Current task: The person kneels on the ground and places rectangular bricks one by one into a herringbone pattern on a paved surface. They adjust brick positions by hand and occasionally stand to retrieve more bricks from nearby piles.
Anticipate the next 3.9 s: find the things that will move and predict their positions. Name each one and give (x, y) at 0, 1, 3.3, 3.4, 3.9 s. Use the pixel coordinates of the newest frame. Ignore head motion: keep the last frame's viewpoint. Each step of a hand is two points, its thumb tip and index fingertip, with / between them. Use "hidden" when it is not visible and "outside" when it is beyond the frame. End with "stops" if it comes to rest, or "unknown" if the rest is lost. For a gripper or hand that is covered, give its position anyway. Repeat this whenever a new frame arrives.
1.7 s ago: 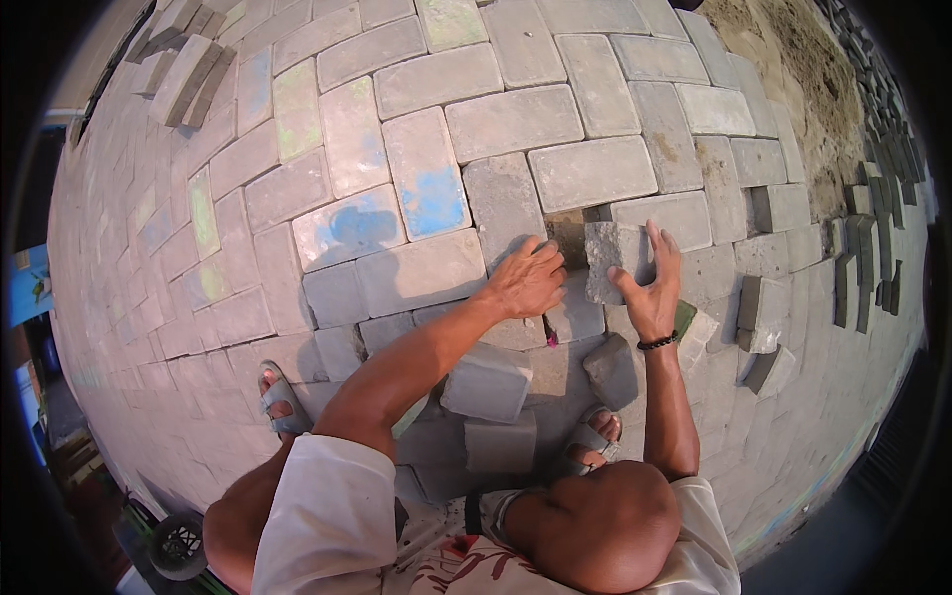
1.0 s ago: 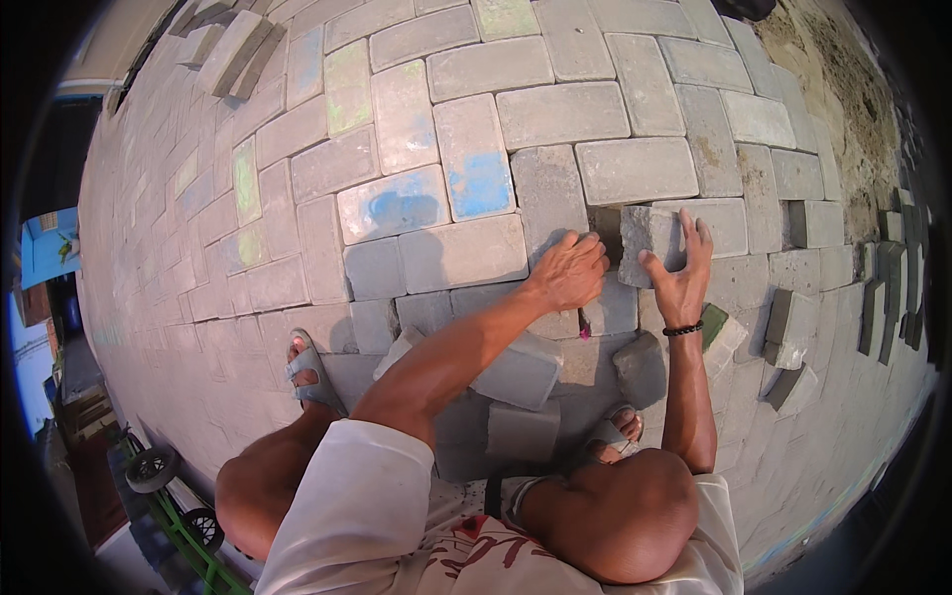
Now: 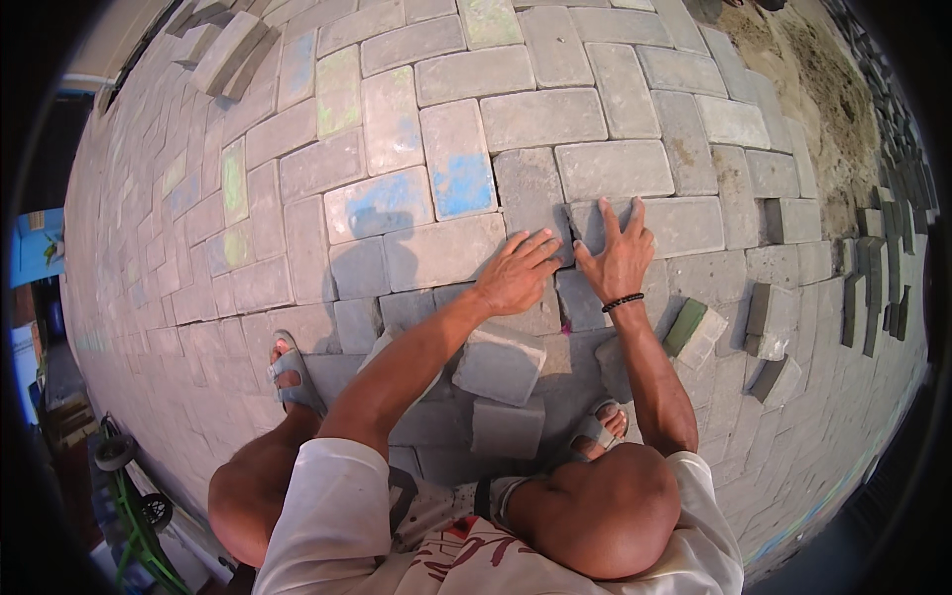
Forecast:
cut gray half paving brick: (598, 232) (619, 234) (596, 234) stops
left hand: (540, 284)/(560, 258) (579, 270)/(605, 202) (545, 240)/(533, 194) (535, 241)/(523, 197) (536, 240)/(527, 194)
right hand: (584, 246)/(604, 200) (614, 199)/(635, 168) (583, 177)/(584, 199) (598, 161)/(597, 187) (626, 159)/(620, 190)

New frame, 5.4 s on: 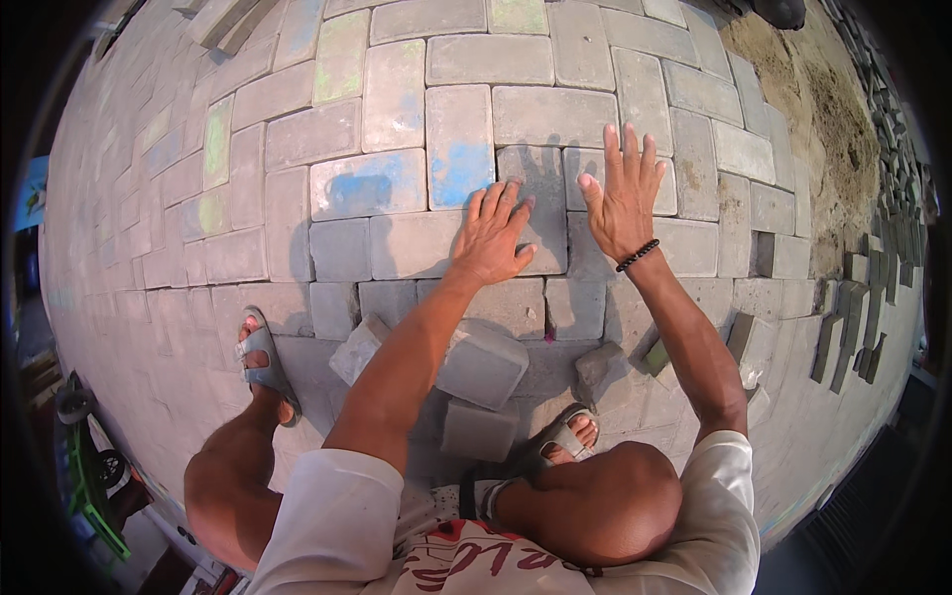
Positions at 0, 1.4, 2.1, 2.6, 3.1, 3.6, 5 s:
left hand: (532, 243)/(529, 194) (527, 250)/(524, 200) (535, 247)/(533, 198) (528, 243)/(525, 195) (525, 234)/(523, 188) (610, 295)/(620, 243) (396, 280)/(422, 227)
right hand: (580, 175)/(609, 124) (563, 171)/(597, 117) (554, 196)/(569, 151) (527, 221)/(544, 173) (713, 347)/(742, 328) (663, 416)/(684, 399) (637, 481)/(665, 474)

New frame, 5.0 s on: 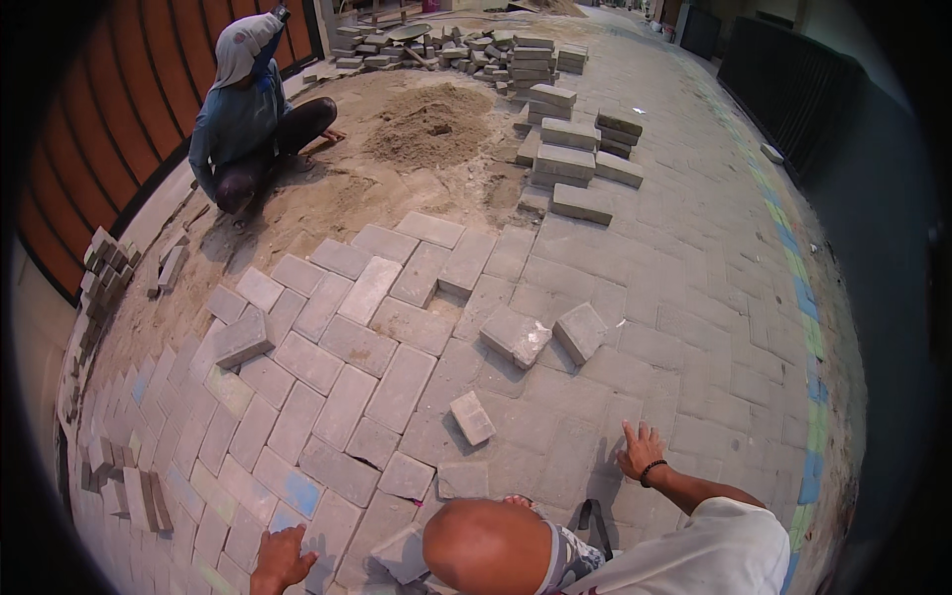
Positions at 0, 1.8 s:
left hand: (314, 557)/(300, 529) (279, 552)/(272, 554)
right hand: (620, 457)/(630, 424) (589, 486)/(597, 464)

